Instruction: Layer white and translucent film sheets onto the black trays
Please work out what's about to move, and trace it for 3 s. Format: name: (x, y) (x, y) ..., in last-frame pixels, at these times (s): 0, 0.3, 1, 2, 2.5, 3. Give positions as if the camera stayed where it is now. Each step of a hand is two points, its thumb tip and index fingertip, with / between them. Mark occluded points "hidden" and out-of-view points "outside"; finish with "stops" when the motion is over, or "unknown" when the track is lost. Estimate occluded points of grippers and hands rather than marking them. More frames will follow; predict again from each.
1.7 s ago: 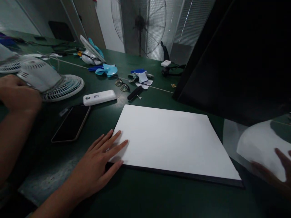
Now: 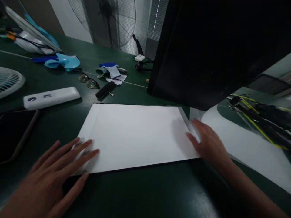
white film sheet: (250, 145) (252, 147) (190, 144) (147, 140) (147, 140) hidden
translucent film sheet: (196, 115) (196, 115) (196, 115) (242, 143) hidden hidden
right hand: (189, 136)/(193, 124) (219, 141)/(226, 137) (177, 158)/(178, 144) (202, 134)/(207, 124) unknown

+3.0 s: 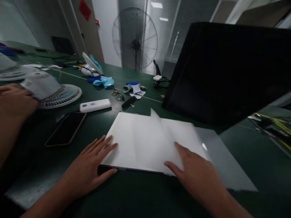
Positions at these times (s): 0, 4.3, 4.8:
black tray: hidden (169, 173) (177, 167)
left hand: (115, 168)/(119, 146) (102, 183)/(119, 175) (121, 182)/(135, 167)

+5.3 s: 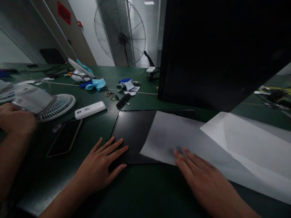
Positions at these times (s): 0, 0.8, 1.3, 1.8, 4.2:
translucent film sheet: (196, 145) (155, 136) (155, 136) (155, 136) hidden
translucent film sheet: hidden (275, 133) (255, 139) (236, 144) (134, 137)
left hand: (122, 165)/(127, 147) (112, 157)/(116, 141) (116, 166)/(124, 148) (117, 168)/(124, 149) (116, 167)/(119, 148)
right hand: (181, 175)/(166, 164) (224, 146)/(230, 131) unknown

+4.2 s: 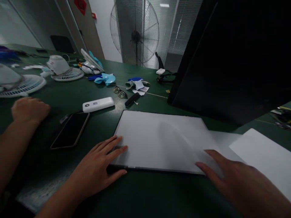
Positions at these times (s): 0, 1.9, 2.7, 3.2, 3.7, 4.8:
translucent film sheet: (209, 151) (168, 142) (168, 144) (129, 164) hidden hidden
white film sheet: (266, 154) (266, 154) (200, 145) (174, 141) (166, 142) (165, 143)
left hand: (122, 169)/(127, 149) (123, 162)/(127, 145) (138, 144)/(133, 134) (126, 121)/(126, 111) (129, 127)/(130, 118) (131, 129)/(131, 119)

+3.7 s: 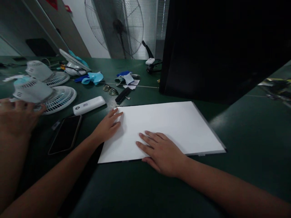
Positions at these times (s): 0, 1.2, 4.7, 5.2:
black tray: hidden hidden (224, 181) (186, 153)
translucent film sheet: hidden hidden (244, 135) (245, 128)
left hand: (122, 122)/(123, 113) (124, 124)/(124, 114) (172, 179)/(182, 167) (162, 175)/(168, 161)
right hand: (142, 160)/(136, 143) (197, 100)/(198, 101) unknown

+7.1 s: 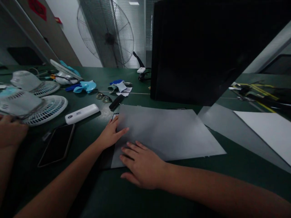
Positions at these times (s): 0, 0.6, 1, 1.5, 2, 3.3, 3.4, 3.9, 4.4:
translucent film sheet: (164, 133) (154, 136) (155, 137) (155, 137) (155, 137) hidden hidden hidden hidden
translucent film sheet: (232, 130) (232, 130) (241, 133) (245, 137) (172, 137) (151, 139) stops
white film sheet: (271, 133) (271, 133) (271, 133) (271, 133) (271, 133) outside outside (282, 162) (160, 138)
right hand: (122, 178)/(122, 155) (192, 134)/(190, 125) (209, 125)/(216, 119) (219, 125)/(220, 124) (166, 173)/(161, 143) (248, 132)/(257, 133) (243, 133)/(252, 133) (223, 135)/(225, 137) (161, 189)/(152, 161)

